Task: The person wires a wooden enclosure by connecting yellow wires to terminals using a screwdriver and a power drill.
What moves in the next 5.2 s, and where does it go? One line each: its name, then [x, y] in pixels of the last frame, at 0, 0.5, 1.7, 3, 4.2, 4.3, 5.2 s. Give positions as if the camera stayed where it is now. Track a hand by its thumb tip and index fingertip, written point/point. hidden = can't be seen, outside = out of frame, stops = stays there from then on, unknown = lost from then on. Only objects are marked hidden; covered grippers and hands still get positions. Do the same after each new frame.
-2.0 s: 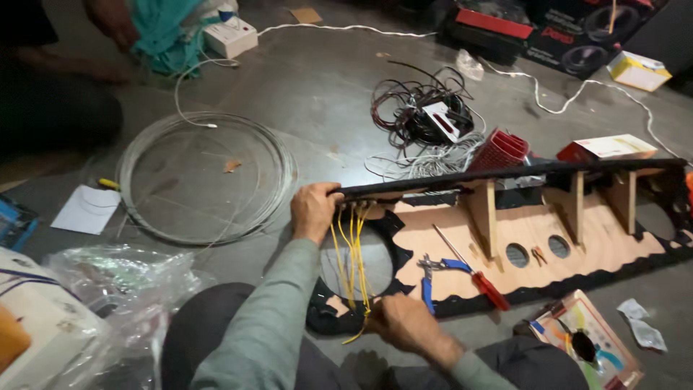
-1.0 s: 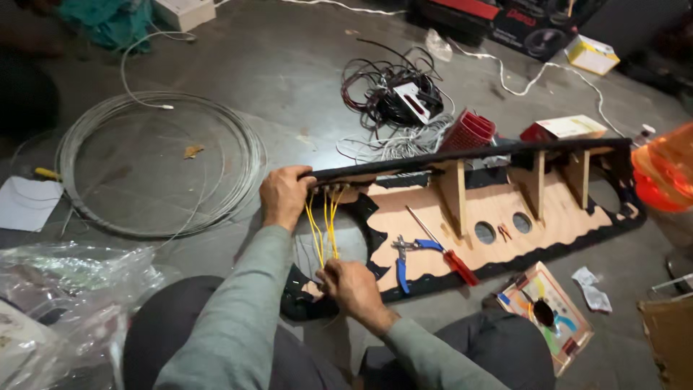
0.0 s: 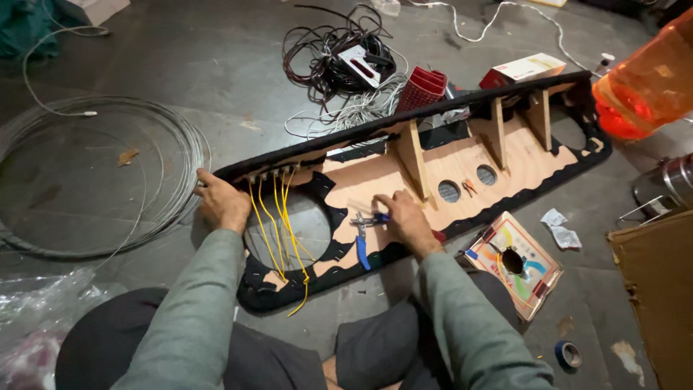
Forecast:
black carpeted wooden speaker enclosure: [422, 186] [421, 192] [422, 184] [418, 186] [426, 125] [424, 129] [422, 189]
blue-handled wire cutters: [365, 230] [364, 244] outside hidden hidden hidden hidden
left hand: [241, 192]/[194, 170] [241, 194]/[206, 177] [247, 174]/[195, 159] [241, 190]/[201, 176] [152, 116]/[66, 101] [157, 113]/[70, 101] [144, 213]/[152, 203]
right hand: [391, 214]/[377, 195] [377, 220]/[377, 217] [568, 350]/[584, 339] [425, 136]/[424, 137] [538, 115]/[508, 133] [536, 129]/[508, 151] [464, 205]/[460, 220]

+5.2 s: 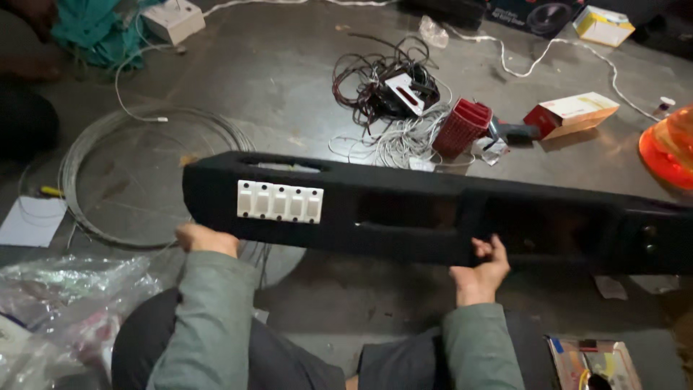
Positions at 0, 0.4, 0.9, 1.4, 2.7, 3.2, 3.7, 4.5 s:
black carpeted wooden speaker enclosure: [455, 217] [448, 223] [440, 228] [443, 223] [668, 86] outside [690, 85] [386, 148]
left hand: [196, 210]/[203, 202] [191, 223]/[191, 227] [338, 193]/[318, 208] [338, 203]/[313, 215] outside outside [646, 64]/[632, 37] [433, 237]/[422, 271]
right hand: [496, 237]/[491, 252] [457, 259]/[455, 251] [487, 252]/[470, 246] [521, 216]/[518, 215] unknown

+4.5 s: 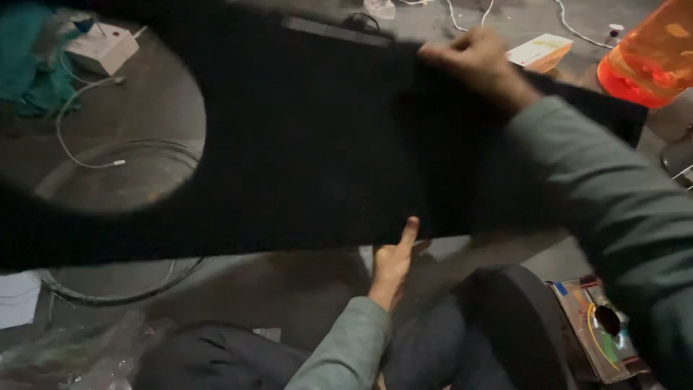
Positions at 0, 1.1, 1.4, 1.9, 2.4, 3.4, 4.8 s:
black carpeted wooden speaker enclosure: [346, 146] [322, 214] [327, 221] [340, 211] [332, 203] stops
left hand: [415, 222]/[411, 257] [346, 257]/[354, 273] [341, 258]/[355, 280] [333, 232]/[306, 229] [328, 270]/[300, 199] [327, 265]/[310, 203] [328, 264]/[268, 207]
right hand: [427, 53]/[433, 58] [315, 231]/[318, 190] [372, 257]/[358, 222] [413, 230]/[447, 171] [380, 231]/[405, 177] [342, 245]/[341, 202] [392, 258]/[392, 209]

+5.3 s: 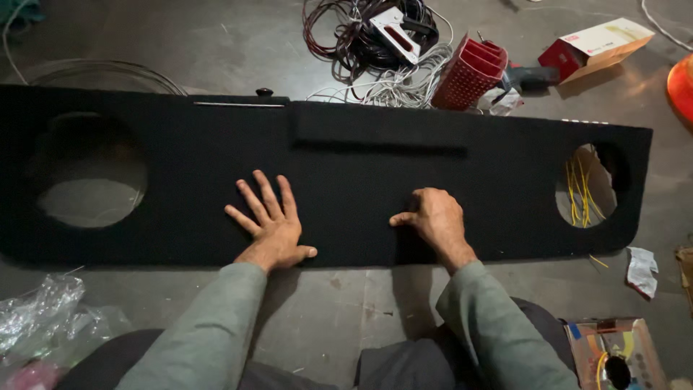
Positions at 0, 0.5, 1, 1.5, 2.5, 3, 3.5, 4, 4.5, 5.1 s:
left hand: [316, 251]/[279, 181] [337, 274]/[376, 227] [343, 227]/[342, 206] [345, 209]/[343, 203] [338, 206]/[335, 194] [346, 200]/[334, 196] [347, 200]/[335, 196] [347, 201]/[334, 197] [347, 211]/[340, 205] [357, 225]/[348, 197]
right hand: [393, 223]/[417, 206] [390, 224]/[406, 217] [411, 214]/[434, 221] [396, 210]/[421, 216] [396, 205]/[394, 219] [399, 199]/[391, 218] [398, 200]/[391, 220] [398, 200]/[390, 221] [397, 201]/[390, 222] [392, 193]/[390, 215]

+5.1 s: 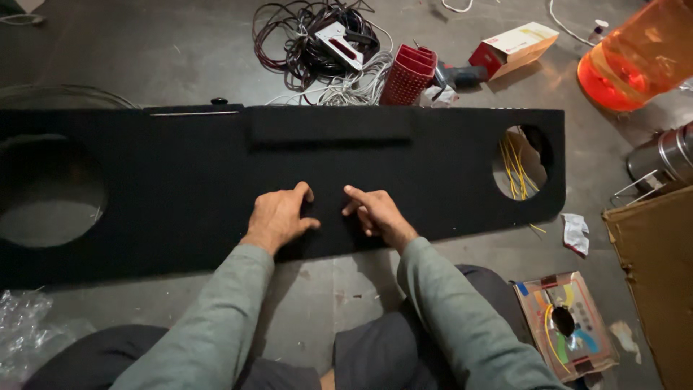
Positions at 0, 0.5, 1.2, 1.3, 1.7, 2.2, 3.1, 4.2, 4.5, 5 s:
blue cordless drill: [459, 76] [459, 76] [459, 76] [459, 76] [459, 76] [459, 76] [457, 80] [489, 25] [571, 10] [354, 224]
left hand: [317, 224]/[306, 199] [315, 240]/[314, 198] [317, 248]/[315, 201] [318, 247]/[316, 200] [313, 219]/[310, 194] [303, 210]/[264, 141] [295, 246]/[266, 159] [294, 239]/[265, 149] [286, 232]/[261, 141] [277, 157]/[300, 167]
right hand: [348, 191]/[348, 213] [377, 197]/[377, 200] [368, 194]/[377, 199] [370, 193]/[374, 195] [381, 176]/[396, 146] [370, 178]/[409, 138] [459, 82]/[459, 62] [503, 58]/[518, 37] [525, 56]/[539, 49] [325, 240]/[333, 233]

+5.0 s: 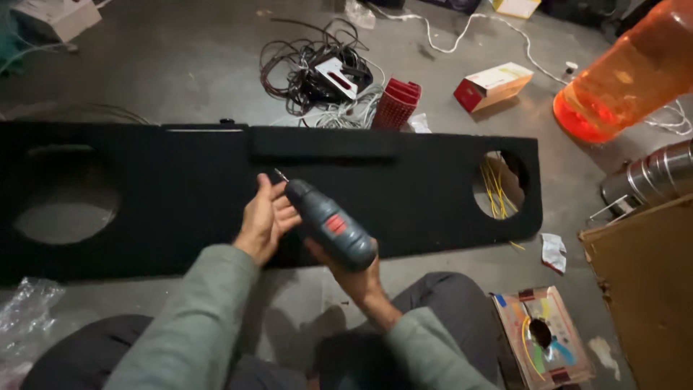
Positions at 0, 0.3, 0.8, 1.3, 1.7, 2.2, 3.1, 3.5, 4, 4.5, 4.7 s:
blue cordless drill: [334, 227] [326, 240] [319, 252] [321, 260] [323, 261] [314, 254] [315, 246] [315, 247] [318, 242] [320, 242] [327, 241]
left hand: [275, 174]/[297, 185] [280, 171]/[316, 174] [307, 170]/[304, 203] [337, 179]/[325, 207] [338, 180]/[328, 207] [309, 177]/[318, 206] [314, 171]/[312, 202] [315, 163]/[319, 199] [297, 158]/[313, 177] [302, 159]/[316, 183] [314, 166]/[329, 190]
right hand: [311, 246]/[319, 240] [321, 252]/[328, 245] [315, 274]/[321, 250] [320, 274]/[326, 245] [317, 273]/[324, 253] [333, 250]/[330, 228] [335, 249]/[333, 223] [337, 254]/[334, 220] [338, 245]/[334, 239] [344, 242]/[344, 231] [353, 237]/[357, 215]

